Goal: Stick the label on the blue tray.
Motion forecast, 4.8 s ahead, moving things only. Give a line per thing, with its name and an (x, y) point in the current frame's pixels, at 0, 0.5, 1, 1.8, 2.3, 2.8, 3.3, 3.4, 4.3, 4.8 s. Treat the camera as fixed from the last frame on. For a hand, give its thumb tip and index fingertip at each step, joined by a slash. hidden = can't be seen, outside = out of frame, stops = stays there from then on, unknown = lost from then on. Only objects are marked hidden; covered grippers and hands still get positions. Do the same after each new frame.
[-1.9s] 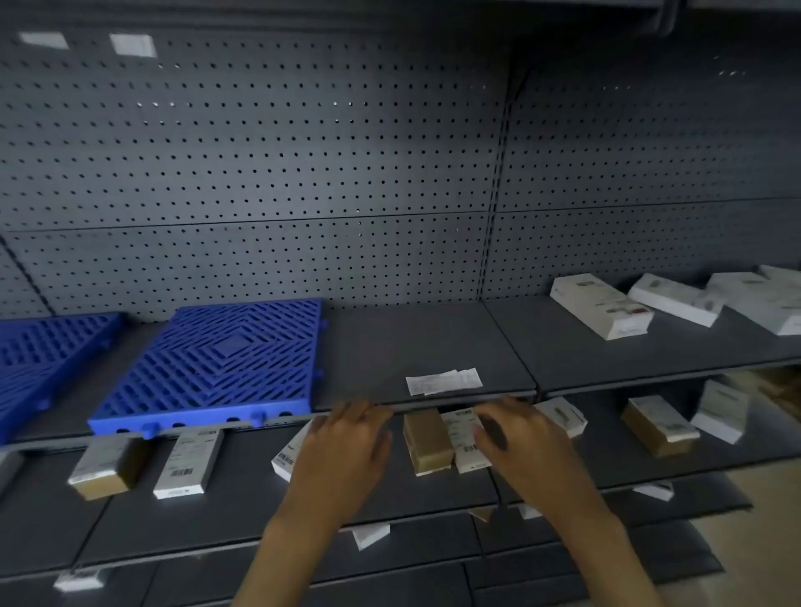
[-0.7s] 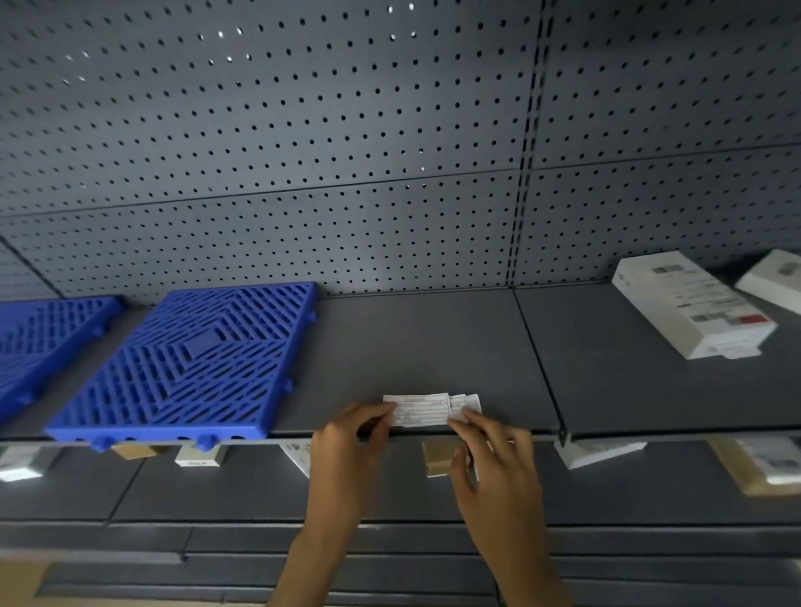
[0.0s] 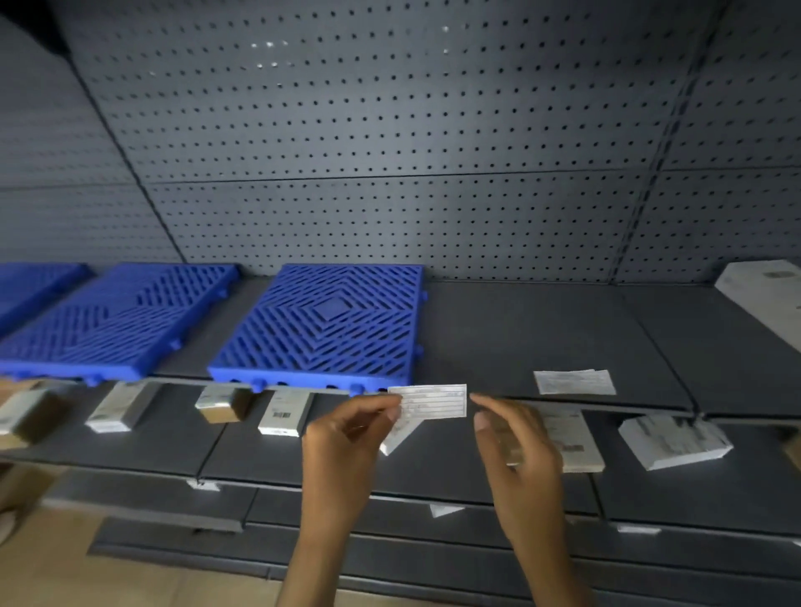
white paper label: (428, 402) (124, 473) (19, 411) outside outside outside outside outside outside outside
left hand: (395, 414)/(398, 403) (76, 494)/(69, 482) outside outside outside outside outside outside outside (167, 588)/(180, 581)
right hand: (481, 420)/(475, 401) (171, 475)/(140, 471) (66, 411)/(45, 406) outside outside outside outside outside outside/(10, 551) outside

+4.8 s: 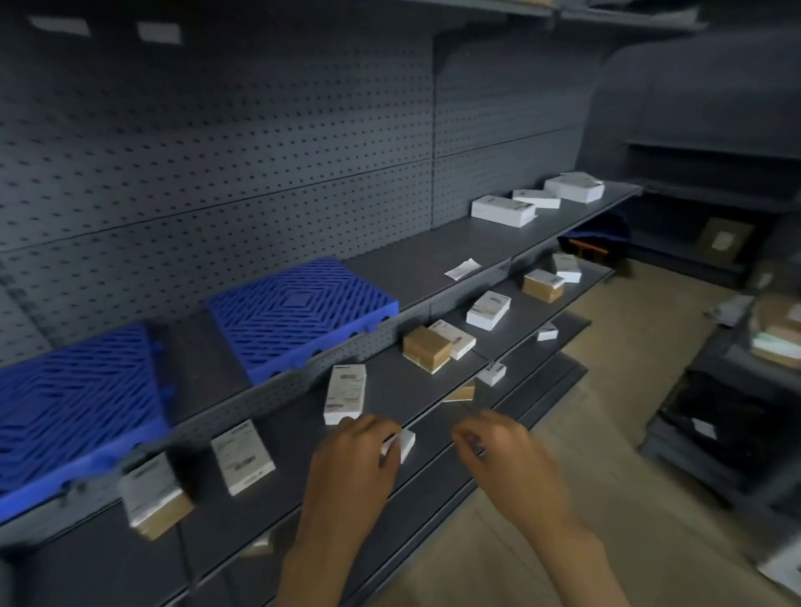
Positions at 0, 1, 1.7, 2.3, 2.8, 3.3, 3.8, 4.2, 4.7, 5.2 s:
white paper label: (462, 268) (462, 268) (463, 266) (453, 265) (390, 316) (249, 423) (51, 458) (14, 466) (12, 477) (13, 475)
left hand: (399, 439)/(401, 432) (455, 279)/(457, 275) (458, 274)/(460, 266) (446, 275)/(448, 265) (376, 326)/(373, 319) (225, 439)/(214, 429) (10, 482)/outside outside outside outside
right hand: (460, 439)/(456, 445) (483, 277)/(480, 278) (480, 287)/(473, 269) (480, 283)/(472, 267) (407, 314)/(405, 307) (273, 405)/(268, 401) (92, 437)/(87, 434) (54, 458)/(52, 450) (40, 465)/(55, 459) (95, 432)/(109, 431)

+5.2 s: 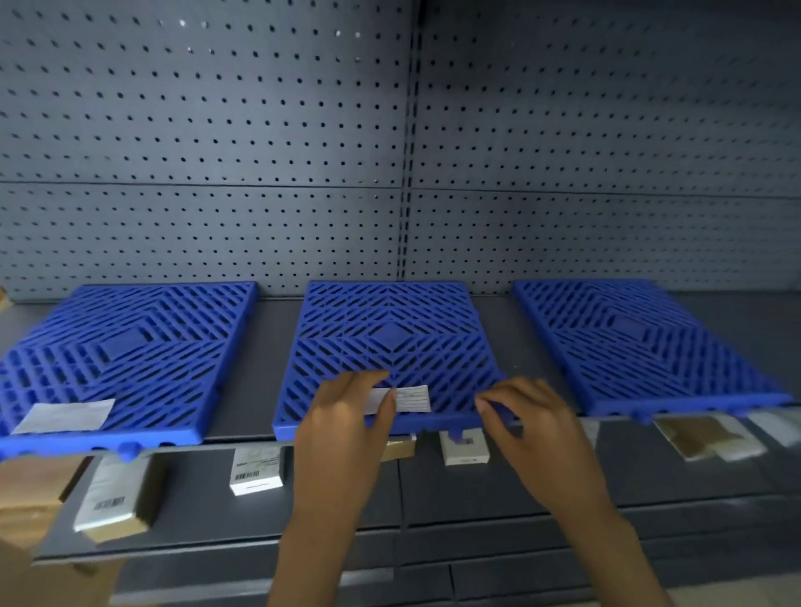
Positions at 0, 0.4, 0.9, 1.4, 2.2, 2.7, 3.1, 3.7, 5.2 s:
white paper label: outside outside outside outside outside outside outside (694, 377) (689, 381)
left hand: (391, 397)/(383, 377) (597, 453)/(594, 428) outside outside outside outside outside (670, 388)/(674, 370) (785, 408)/(774, 393)
right hand: (484, 407)/(484, 406) (684, 472)/(685, 466) outside outside outside outside outside (709, 383)/(716, 382) outside

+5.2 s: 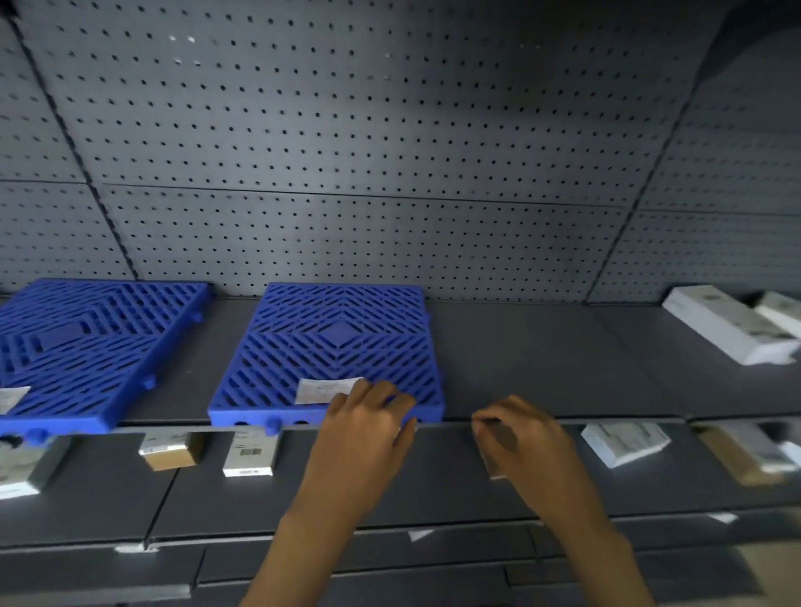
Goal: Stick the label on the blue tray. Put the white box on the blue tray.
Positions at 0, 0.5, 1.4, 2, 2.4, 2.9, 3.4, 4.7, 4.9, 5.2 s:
thick white box with red mark: (730, 324) (730, 324) (730, 324) (730, 314) (738, 323) (748, 326) (771, 365) (383, 494) (304, 430) (201, 381)
flat white box with barcodes: (782, 312) (782, 312) (782, 312) (791, 318) (792, 327) outside (779, 351) (449, 389) (392, 356) (329, 336)
left hand: (408, 422)/(407, 406) (659, 466)/(661, 453) outside (791, 336)/(757, 312) (788, 346)/(764, 317) (790, 351)/(768, 323) outside/(799, 365) (449, 519)/(395, 489) (368, 459)/(310, 424) (262, 413)/(204, 377)
right hand: (477, 429)/(476, 426) (745, 490)/(743, 493) outside outside outside outside outside (505, 433)/(470, 384) (434, 392)/(409, 347) (348, 364)/(343, 328)

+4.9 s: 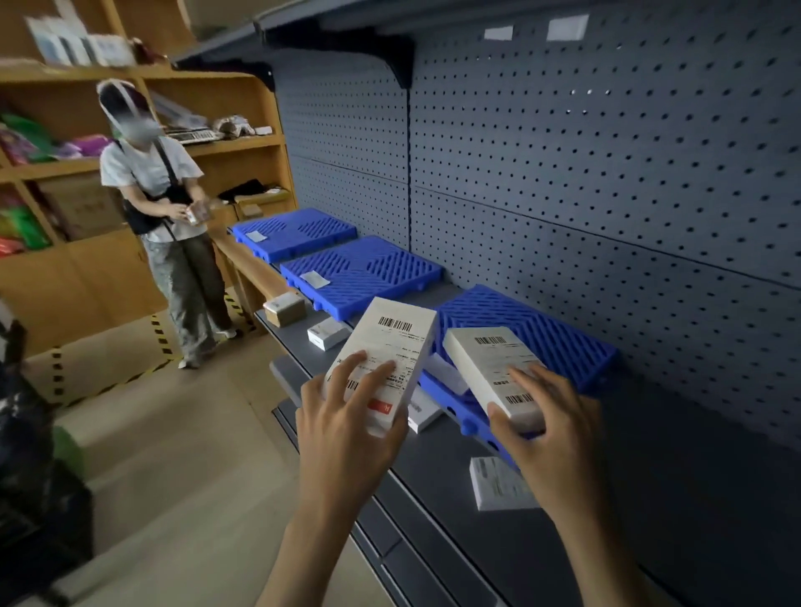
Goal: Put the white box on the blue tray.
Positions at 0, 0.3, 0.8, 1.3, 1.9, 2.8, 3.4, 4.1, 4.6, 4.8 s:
thick white box with red mark: (382, 363) (369, 313) (371, 277) (385, 262) (393, 261) stops
flat white box with barcodes: (499, 374) (470, 332) (457, 313) (471, 300) (481, 298) (484, 306) stops
left hand: (407, 416)/(389, 363) (384, 348)/(369, 307) (359, 293)/(360, 267) (373, 280)/(373, 252) (382, 274)/(383, 251) (371, 280)/(375, 260) (382, 377)/(400, 358) outside unknown
right hand: (496, 415)/(512, 373) (461, 358)/(482, 333) (423, 320)/(461, 316) (421, 304)/(476, 294) (425, 293)/(483, 291) (406, 319)/(432, 310) (395, 423)/(426, 406) outside unknown

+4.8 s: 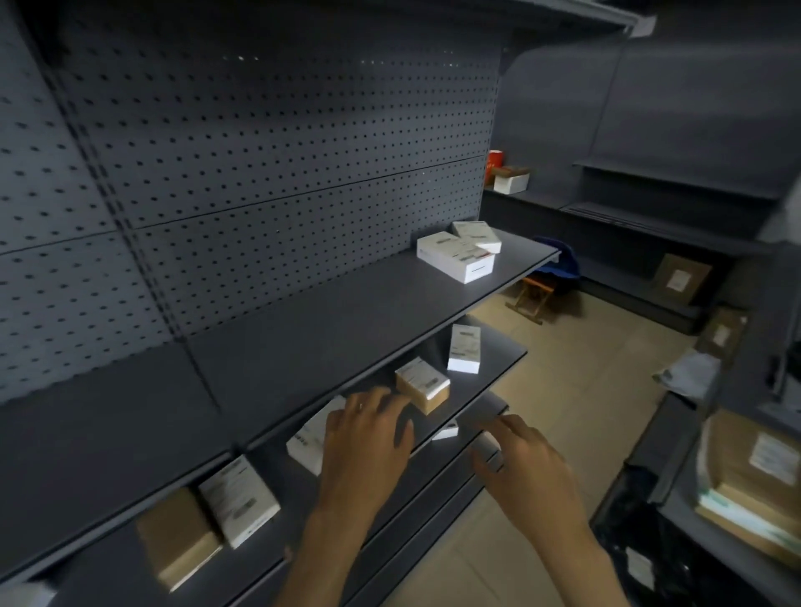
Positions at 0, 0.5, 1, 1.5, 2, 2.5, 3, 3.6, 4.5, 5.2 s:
thick white box with red mark: (454, 257) (454, 257) (454, 257) (448, 252) (440, 253) (410, 258) (301, 321) outside outside outside
flat white box with barcodes: (477, 235) (477, 235) (477, 235) (477, 231) (483, 232) (465, 234) (388, 281) (159, 424) outside outside
left hand: (408, 422)/(407, 398) (457, 308)/(455, 292) (487, 257)/(477, 243) (489, 253)/(462, 245) (479, 257)/(452, 247) (449, 269)/(425, 249) (356, 331)/(322, 304) outside outside outside
right hand: (473, 453)/(474, 431) (497, 330)/(500, 314) (508, 262)/(503, 255) (463, 245)/(471, 232) (480, 252)/(481, 236) (469, 253)/(464, 235) (395, 311)/(385, 282) (182, 486)/(156, 435) outside outside

